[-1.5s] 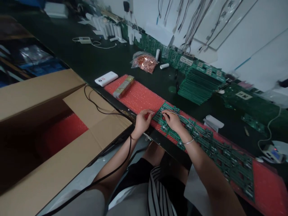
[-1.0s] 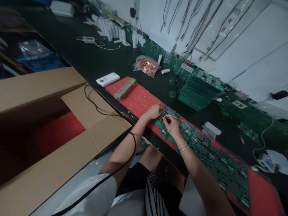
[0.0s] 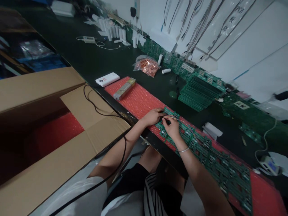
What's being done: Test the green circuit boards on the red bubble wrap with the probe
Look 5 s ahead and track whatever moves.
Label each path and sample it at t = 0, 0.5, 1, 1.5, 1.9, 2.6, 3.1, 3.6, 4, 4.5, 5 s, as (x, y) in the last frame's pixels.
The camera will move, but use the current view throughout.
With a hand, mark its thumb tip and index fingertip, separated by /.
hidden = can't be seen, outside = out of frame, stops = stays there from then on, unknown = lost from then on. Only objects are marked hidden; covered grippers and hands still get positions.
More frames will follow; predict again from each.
test probe with thin white wire: (171, 117) (197, 105) (197, 112) stops
red bubble wrap sheet: (180, 135) (180, 135) (180, 135) (180, 135) (180, 135) (181, 128) (183, 130) (174, 125) (167, 122) (169, 123) (172, 124)
green circuit board: (239, 185) (239, 185) (239, 185) (239, 185) (239, 185) (239, 185) (252, 185) (251, 181) stops
left hand: (160, 116)/(166, 115) (165, 118)/(166, 115) (173, 121)/(173, 113) (215, 144)/(213, 144) (237, 151)/(236, 143) (230, 186)/(232, 161) (238, 193)/(240, 173) (226, 186)/(230, 166) (222, 185)/(222, 162) (223, 189)/(226, 167) (220, 183)/(222, 167)
right hand: (163, 118)/(163, 119) (190, 103)/(189, 106) (220, 144)/(217, 143) (237, 182)/(248, 188) (262, 199)/(274, 207) (273, 208)/(267, 206) (285, 212)/(279, 211) (260, 180)/(251, 179) (228, 167)/(226, 169) (233, 197)/(238, 181) (246, 193)/(250, 180)

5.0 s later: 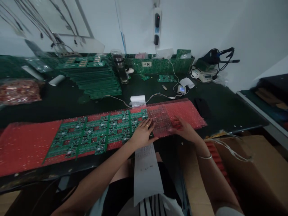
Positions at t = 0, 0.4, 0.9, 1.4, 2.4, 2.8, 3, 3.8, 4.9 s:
red bubble wrap sheet: (93, 134) (93, 135) (91, 135) (96, 135) (95, 134) (93, 135) (93, 135) (81, 138) (70, 136)
green circuit board: (95, 134) (95, 134) (95, 134) (95, 134) (95, 134) (95, 134) (95, 134) (95, 134) (96, 140)
green circuit board: (139, 123) (140, 126) (136, 119) (144, 125) (144, 125) (142, 126) (137, 125) hidden hidden
green circuit board: (159, 121) (159, 121) (157, 120) (160, 118) (140, 128) (135, 129) (130, 128) hidden hidden
left hand: (158, 138)/(155, 125) (143, 125)/(143, 120) (135, 121)/(136, 115) (142, 124)/(144, 122) (133, 133)/(134, 124) (126, 137)/(124, 124) (119, 135)/(116, 123) (110, 153)/(109, 134) (66, 150)/(69, 139)
right hand: (170, 128)/(172, 116) (164, 123)/(162, 117) (163, 125)/(163, 117) (163, 122)/(161, 115) (142, 126)/(144, 113) (139, 125)/(137, 111) (134, 123)/(133, 112) (120, 129)/(124, 114) (53, 147)/(66, 134)

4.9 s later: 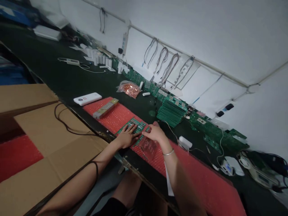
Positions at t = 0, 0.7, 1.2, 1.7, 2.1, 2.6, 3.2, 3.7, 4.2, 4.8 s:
red bubble wrap sheet: (130, 126) (130, 130) (133, 133) (158, 150) (164, 150) (164, 150) (162, 149) (161, 148) (160, 147) (151, 143)
green circuit board: (133, 128) (133, 128) (133, 128) (170, 161) (177, 166) (176, 160) (176, 164) (172, 163) (169, 154) (152, 146)
green circuit board: (148, 146) (152, 142) (151, 139) (190, 168) (199, 175) (198, 174) (195, 171) hidden hidden hidden
left hand: (137, 138)/(141, 132) (142, 142)/(138, 140) (107, 110)/(102, 108) (119, 109)/(114, 103) (183, 184)/(185, 163) (180, 174)/(182, 157) (181, 176)/(183, 161) (172, 153)/(175, 150) (167, 160)/(168, 156) (141, 139)/(137, 128)
right hand: (143, 133)/(148, 130) (151, 139)/(156, 137) (154, 136)/(166, 133) (199, 164)/(203, 157) (210, 171)/(215, 161) (206, 169)/(207, 155) (201, 164)/(204, 152) (178, 149)/(180, 145) (181, 150)/(182, 143) (157, 143)/(164, 138)

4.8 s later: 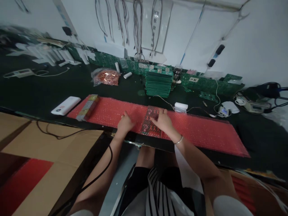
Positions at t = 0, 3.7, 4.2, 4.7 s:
left hand: (136, 120)/(128, 113) (160, 78)/(160, 72) (164, 70)/(162, 65) (172, 61)/(168, 61)

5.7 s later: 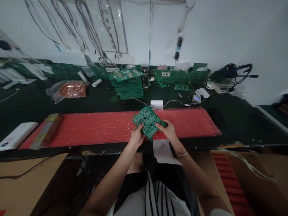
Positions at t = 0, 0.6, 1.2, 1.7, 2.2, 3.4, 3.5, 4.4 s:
green circuit board: (148, 122) (147, 124) (138, 125) (137, 124) (119, 121) (115, 126) stops
green circuit board: (148, 123) (148, 124) (140, 127) (139, 127) (138, 127) (133, 126) (133, 126) (135, 125)
green circuit board: (149, 123) (152, 123) (166, 121) (169, 123) (167, 123) (151, 123) (150, 123) (153, 122)
green circuit board: (149, 122) (156, 120) (166, 121) (171, 122) stops
green circuit board: (150, 122) (157, 119) (166, 120) (175, 121) (186, 123) (186, 123) (186, 123) (186, 119)
left hand: (146, 123)/(144, 121) (138, 123)/(140, 122) (138, 124)/(134, 120) (150, 126)/(132, 114) (129, 125)/(115, 114) (135, 130)/(134, 121) (137, 130)/(136, 121) (162, 133)/(160, 122)
right hand: (156, 123)/(159, 123) (171, 121)/(170, 127) (163, 129)/(174, 120) (174, 123)/(179, 119) (146, 132)/(149, 124) (151, 126)/(150, 126) (152, 126)/(151, 126) (179, 121)/(182, 116)

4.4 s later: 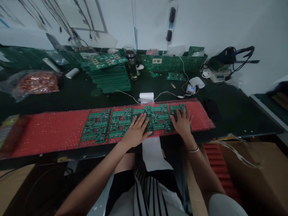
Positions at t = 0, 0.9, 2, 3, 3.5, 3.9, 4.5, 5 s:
test probe with thin white wire: (129, 96) (126, 88) (195, 97) (187, 99) (184, 101) stops
left hand: (151, 132)/(149, 119) (119, 92)/(116, 94) (146, 154)/(149, 149) (157, 133)/(160, 133) (174, 109)/(176, 111) (176, 108)/(179, 110) (178, 106)/(179, 108) (180, 112)/(179, 111)
right hand: (170, 117)/(175, 110) (165, 116)/(162, 116) (192, 100)/(192, 99) (182, 102)/(181, 102) (178, 101)/(177, 102) stops

